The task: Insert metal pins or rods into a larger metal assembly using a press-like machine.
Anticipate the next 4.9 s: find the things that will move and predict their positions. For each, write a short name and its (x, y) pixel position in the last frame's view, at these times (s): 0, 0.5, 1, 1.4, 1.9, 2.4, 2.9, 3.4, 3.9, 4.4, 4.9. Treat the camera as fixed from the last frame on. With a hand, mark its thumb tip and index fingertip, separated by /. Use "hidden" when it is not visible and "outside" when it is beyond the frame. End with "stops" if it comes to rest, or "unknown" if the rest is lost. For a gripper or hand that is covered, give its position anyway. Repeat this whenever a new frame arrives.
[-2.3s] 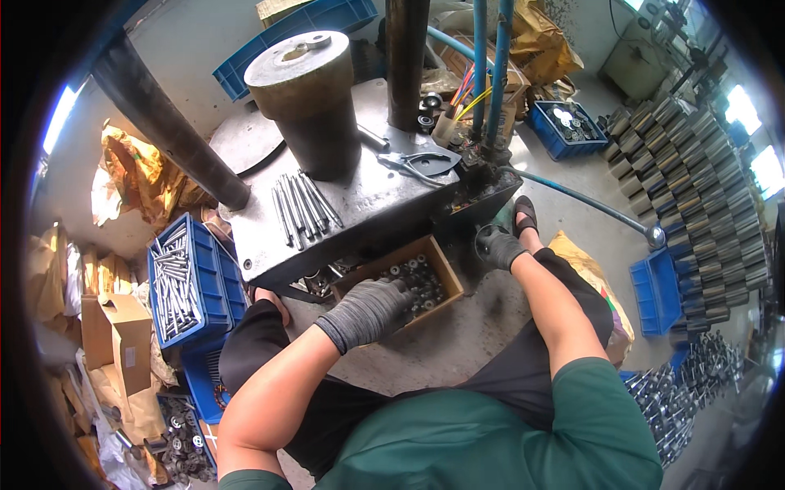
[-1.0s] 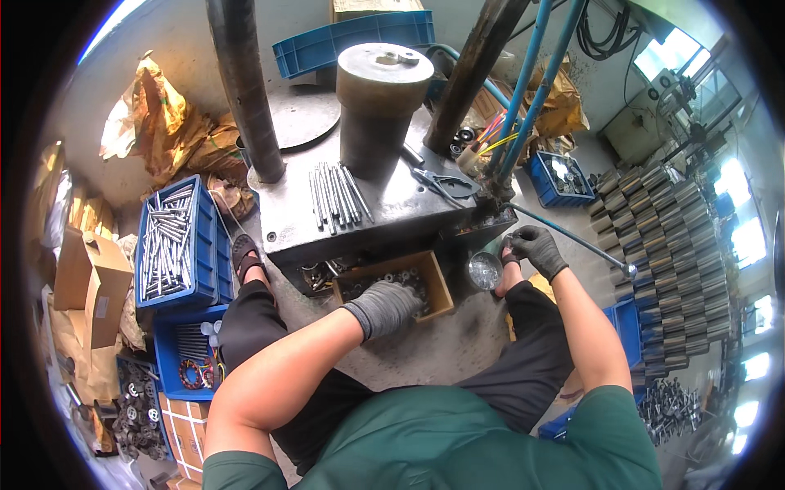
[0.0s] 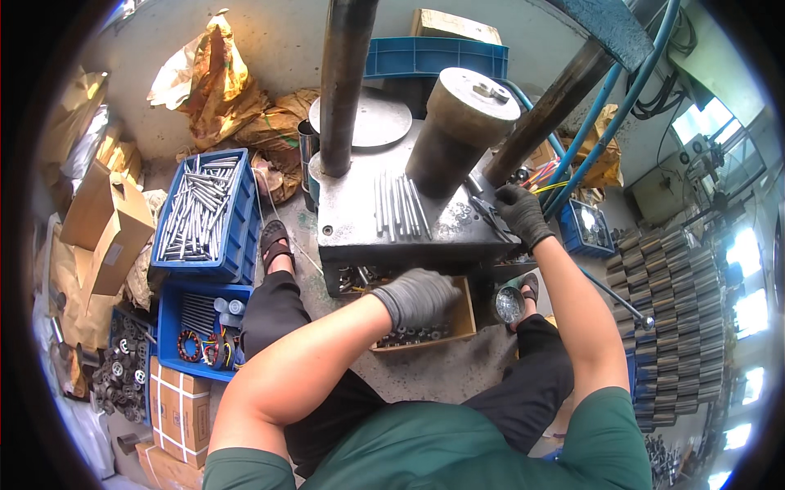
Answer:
metal snap-ring pliers: (489, 216) (475, 207) (549, 229) (528, 241) (523, 251) (524, 256) (507, 255) (503, 259) (499, 260) (511, 258) (520, 259)
steel rod: hidden hidden hidden (422, 197) (446, 218) (434, 204) (447, 220) (444, 232) (445, 235) (456, 242) (468, 241)
left hand: (445, 309)/(446, 298) (371, 205)/(359, 192) (347, 202)/(335, 183) (422, 210)/(429, 196) (439, 224)/(438, 215) (437, 209)/(433, 204) (460, 226)/(458, 226) (458, 237)/(453, 239) (458, 240)/(454, 243) (457, 246)/(454, 241) (467, 246)/(461, 240)
right hand: (491, 204)/(491, 196) (481, 216)/(481, 208) (558, 222)/(541, 213) (519, 255)/(508, 240) (511, 264)/(502, 248) (510, 267)/(501, 249) (501, 277)/(505, 246) (506, 278)/(501, 249) (503, 277)/(498, 251) (504, 270)/(502, 249) (514, 275)/(511, 252)

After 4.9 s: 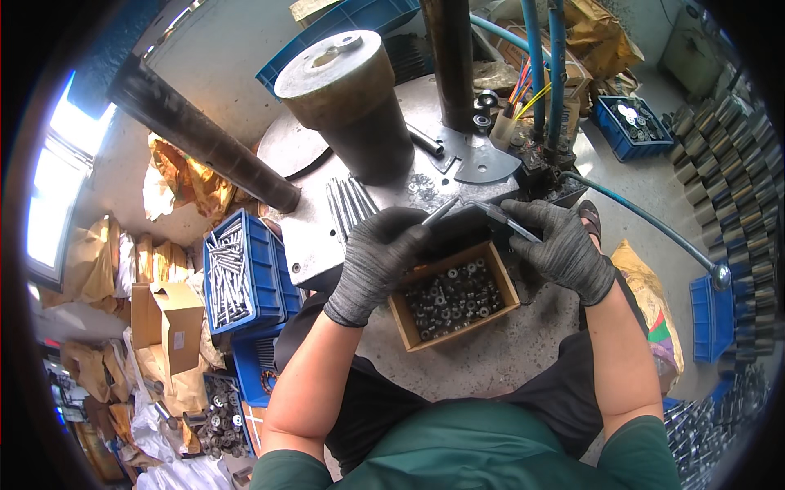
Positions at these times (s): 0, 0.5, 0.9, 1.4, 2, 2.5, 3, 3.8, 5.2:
metal snap-ring pliers: (505, 220) (505, 225) (503, 226) (502, 229) (476, 260) (479, 256) (480, 248) (507, 216) (465, 244)
steel rod: (429, 220) (435, 227) (431, 229) (432, 230) (444, 236) (449, 236) (436, 225) (398, 200) (404, 234)
left hand: (425, 230)/(426, 220) (426, 235)/(430, 228) (418, 233)/(426, 224) (423, 238)/(425, 219) (430, 240)/(454, 219) (436, 237)/(454, 215) (420, 223)/(445, 206) (398, 215)/(403, 194) (423, 230)/(419, 237)
right hand: (515, 240)/(503, 208) (516, 250)/(506, 218) (516, 249)/(504, 217) (514, 254)/(500, 222) (489, 283)/(473, 250) (498, 275)/(479, 241) (487, 283)/(469, 249) (507, 235)/(493, 215) (504, 259)/(472, 228)

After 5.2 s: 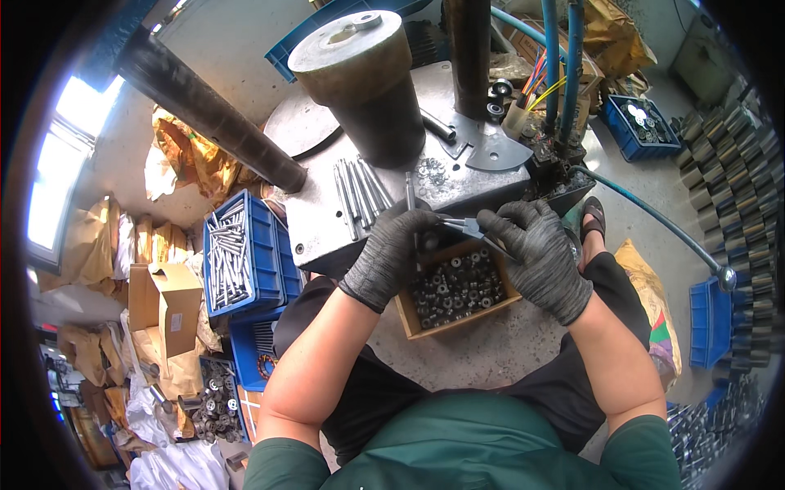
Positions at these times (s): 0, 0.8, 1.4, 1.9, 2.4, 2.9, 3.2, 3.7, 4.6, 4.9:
metal snap-ring pliers: (475, 230) (508, 218) (496, 250) (490, 250) (489, 246) (495, 231) (471, 245) (430, 226) (509, 180) (511, 199)
steel rod: (413, 218) (444, 215) (458, 240) (452, 229) (387, 189) (309, 189) (306, 194) (301, 204) stops
steel rod: hidden hidden hidden hidden hidden hidden hidden hidden (389, 202) (455, 211)
left hand: (432, 215)/(428, 221) (444, 221)/(445, 200) (453, 239)/(466, 220) (439, 240)/(464, 219) (390, 215)/(394, 179) (313, 199)/(312, 188) (340, 195)/(328, 184) (350, 203)/(337, 182) (398, 205)/(400, 185) (470, 224)/(468, 204)
right hand: (513, 248)/(483, 215) (520, 235)/(511, 204) (513, 270)/(495, 240) (502, 276)/(487, 238) (498, 282)/(485, 237) (493, 275)/(483, 240) (485, 264)/(473, 237) (445, 225)/(432, 205) (477, 206)/(480, 185) (489, 218)/(481, 192)

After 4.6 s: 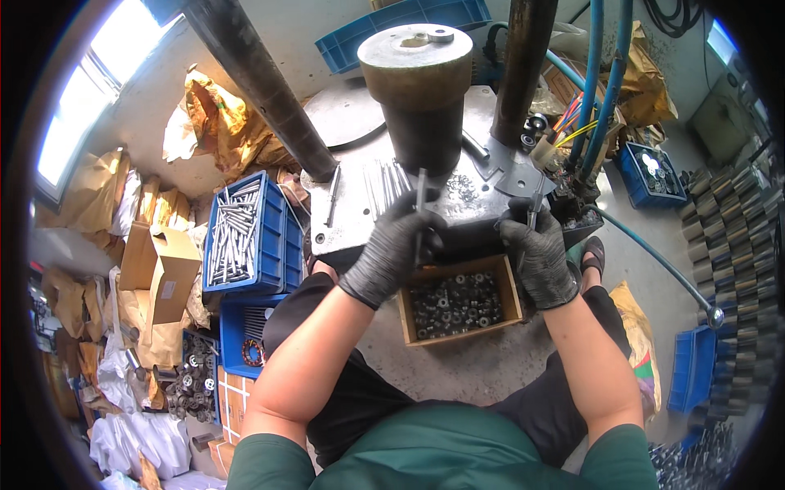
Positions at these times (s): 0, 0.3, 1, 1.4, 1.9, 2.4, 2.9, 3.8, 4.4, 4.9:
metal snap-ring pliers: (535, 208) (534, 225) (513, 237) (501, 242) (503, 244) (519, 241) (532, 249) (505, 271) (494, 268) (483, 253)
steel rod: (421, 208) (483, 228) (447, 211) (442, 215) (445, 217) (459, 213) (480, 236) (482, 245) (471, 231) (399, 185)
left hand: (431, 213)/(433, 195) (495, 242)/(495, 224) (465, 218)/(465, 220) (462, 222)/(458, 224) (465, 223)/(460, 228) (461, 225)/(467, 226) (471, 243)/(477, 233) (462, 251)/(479, 231) (462, 232)/(481, 220) (403, 183)/(414, 163)
right hand: (503, 227)/(508, 208) (512, 240)/(507, 215) (515, 270)/(512, 226) (528, 261)/(513, 227) (529, 261)/(514, 230) (530, 259)/(520, 228) (541, 271)/(531, 238) (512, 294)/(497, 261) (502, 304)/(484, 280) (497, 261)/(491, 244)

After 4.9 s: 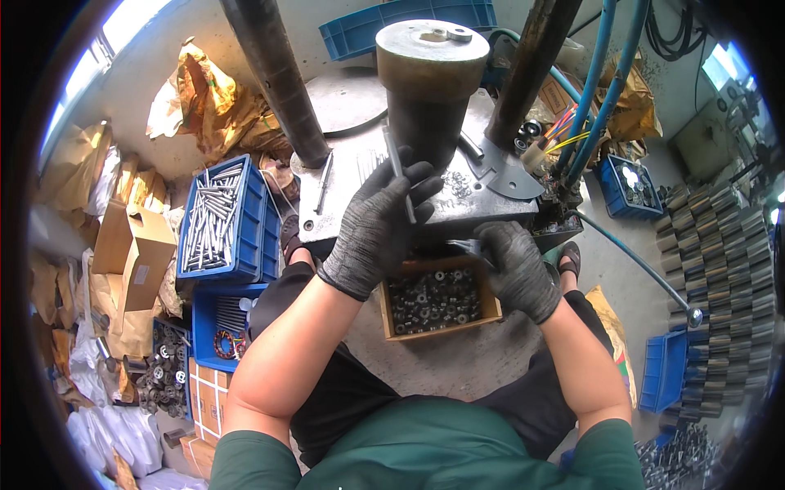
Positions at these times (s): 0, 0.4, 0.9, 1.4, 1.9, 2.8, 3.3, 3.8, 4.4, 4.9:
metal snap-ring pliers: (473, 249) (441, 226) (456, 220) (507, 209) (488, 229) (483, 237) (509, 228) (506, 248) (491, 267) (480, 265)
steel rod: (400, 175) (384, 173) (398, 189) (455, 213) (431, 204) (430, 207) (453, 207) (464, 233) (468, 246) (457, 236)
left hand: (407, 173)/(415, 155) (406, 186)/(405, 171) (415, 195)/(416, 185) (469, 221)/(467, 219) (447, 212)/(447, 214) (444, 216)/(442, 216) (446, 209)/(450, 201) (453, 236)/(456, 219) (457, 249)/(468, 236) (448, 232)/(462, 225)
right hand: (487, 258)/(483, 241) (456, 223)/(449, 208) (472, 218)/(471, 213) (481, 225)/(484, 200) (501, 260)/(493, 215) (510, 258)/(494, 222) (512, 247)/(509, 218) (515, 267)/(507, 240) (500, 286)/(486, 256) (490, 297)/(472, 268)

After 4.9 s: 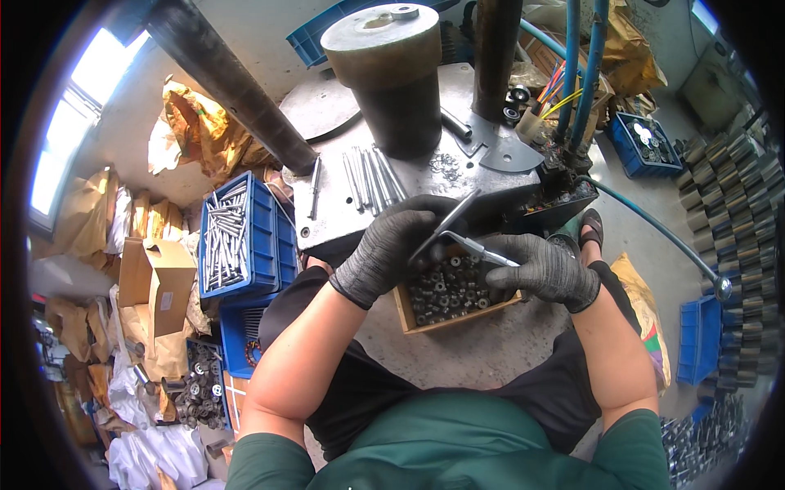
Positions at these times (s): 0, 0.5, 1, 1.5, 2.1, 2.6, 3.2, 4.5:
metal snap-ring pliers: (480, 250) (491, 236) (484, 241) (460, 215) (469, 189) (533, 182) (535, 217) (486, 216)
steel rod: (444, 224) (307, 168) (313, 180) (308, 189) stops
steel rod: hidden hidden hidden hidden hidden (402, 150) (460, 171) (442, 184)
left hand: (436, 220)/(455, 210) (316, 181)/(316, 152) (322, 188)/(317, 172) (354, 186)/(351, 168) (344, 187)/(333, 166) (403, 171)/(408, 155) (453, 177)/(452, 171) (448, 204)/(452, 197)
right hand: (491, 284)/(473, 254) (494, 276)/(480, 234) (488, 274)/(477, 235) (477, 223)/(466, 203) (482, 199)/(472, 180) (508, 191)/(508, 179) (520, 223)/(515, 211) (520, 237)/(498, 202)

